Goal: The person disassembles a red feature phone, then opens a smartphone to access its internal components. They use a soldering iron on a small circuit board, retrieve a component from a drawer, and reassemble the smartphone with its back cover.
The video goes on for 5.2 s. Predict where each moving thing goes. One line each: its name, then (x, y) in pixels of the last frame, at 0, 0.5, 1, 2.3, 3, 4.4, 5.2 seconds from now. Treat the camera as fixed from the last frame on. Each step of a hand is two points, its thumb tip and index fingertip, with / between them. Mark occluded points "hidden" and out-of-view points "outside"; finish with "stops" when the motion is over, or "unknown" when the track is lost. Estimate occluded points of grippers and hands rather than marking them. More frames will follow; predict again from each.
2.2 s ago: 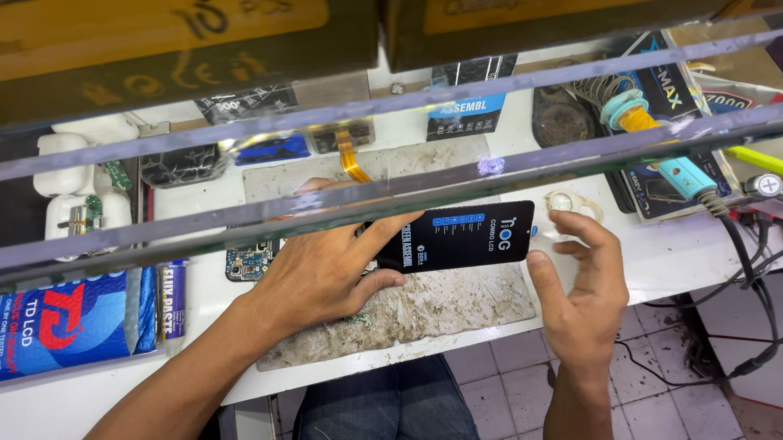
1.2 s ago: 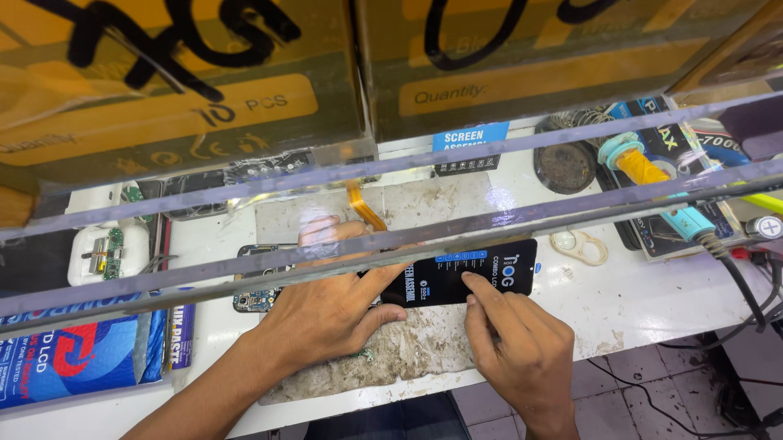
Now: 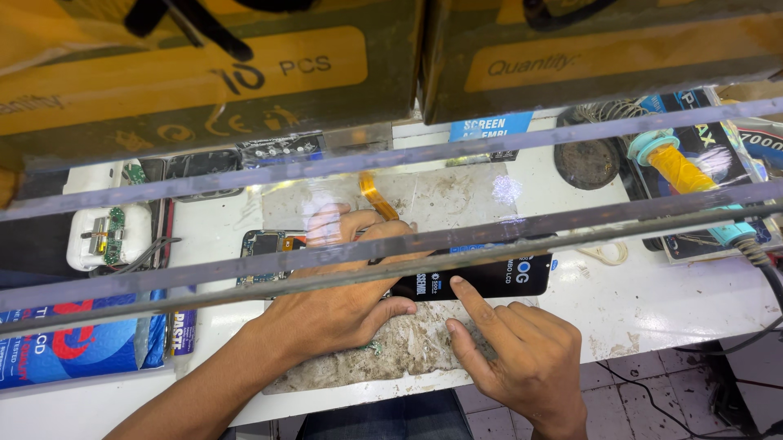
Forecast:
opened smartphone body: (272, 259) (268, 260) (280, 254) (293, 253) (292, 253) (291, 251) (284, 254)
left hand: (415, 320)/(425, 256) (412, 322)/(429, 254) (412, 309)/(414, 255) (418, 312)/(426, 250) (412, 304)/(416, 237) (389, 263)/(410, 221) (379, 271)/(405, 231)
right hand: (452, 320)/(457, 279) (445, 317)/(459, 264) (463, 318)/(459, 287) (451, 323)/(460, 288) (458, 317)/(463, 288) (439, 321)/(456, 271) (472, 315)/(466, 292)

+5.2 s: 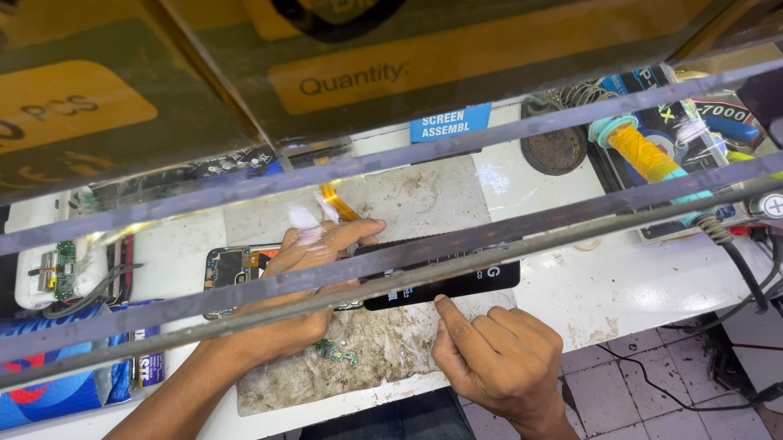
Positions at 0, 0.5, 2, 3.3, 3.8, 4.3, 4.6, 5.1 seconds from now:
opened smartphone body: (245, 271) (240, 272) (243, 276) (230, 273) stops
left hand: (350, 280)/(374, 236) (351, 280)/(376, 235) (338, 295)/(380, 249) (321, 299)/(379, 224) (337, 289)/(379, 225) (348, 283)/(377, 226) (352, 279)/(379, 224) (350, 276)/(378, 225)
right hand: (447, 319)/(439, 296) (443, 318)/(432, 295) (419, 335)/(413, 297) (431, 321)/(423, 297) (433, 319)/(425, 298) (437, 315)/(429, 294) stops

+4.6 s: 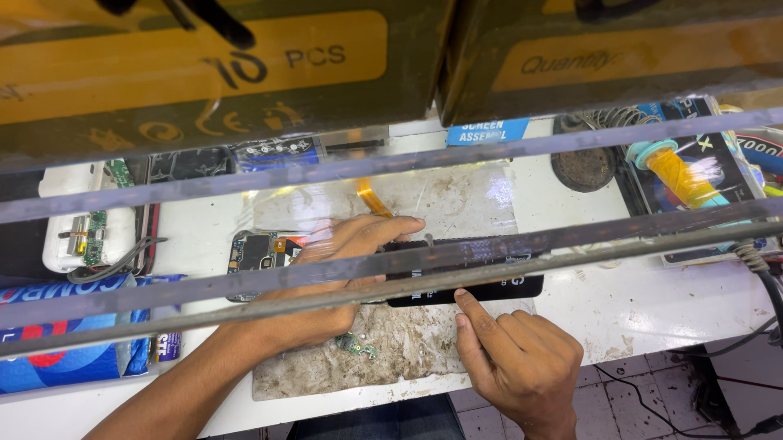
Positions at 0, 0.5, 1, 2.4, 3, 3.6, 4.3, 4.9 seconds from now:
left hand: (385, 271)/(418, 221) (384, 268)/(417, 222) (377, 274)/(416, 221) (387, 268)/(420, 226) (377, 269)/(421, 224) (371, 275)/(416, 231) (367, 273)/(413, 224) (384, 278)/(400, 234)
right hand: (464, 314)/(458, 291) (464, 313)/(460, 292) (463, 314)/(460, 293) (459, 318)/(454, 295) (425, 328)/(423, 283) (439, 325)/(431, 295) (429, 329)/(420, 296) (428, 335)/(420, 299)

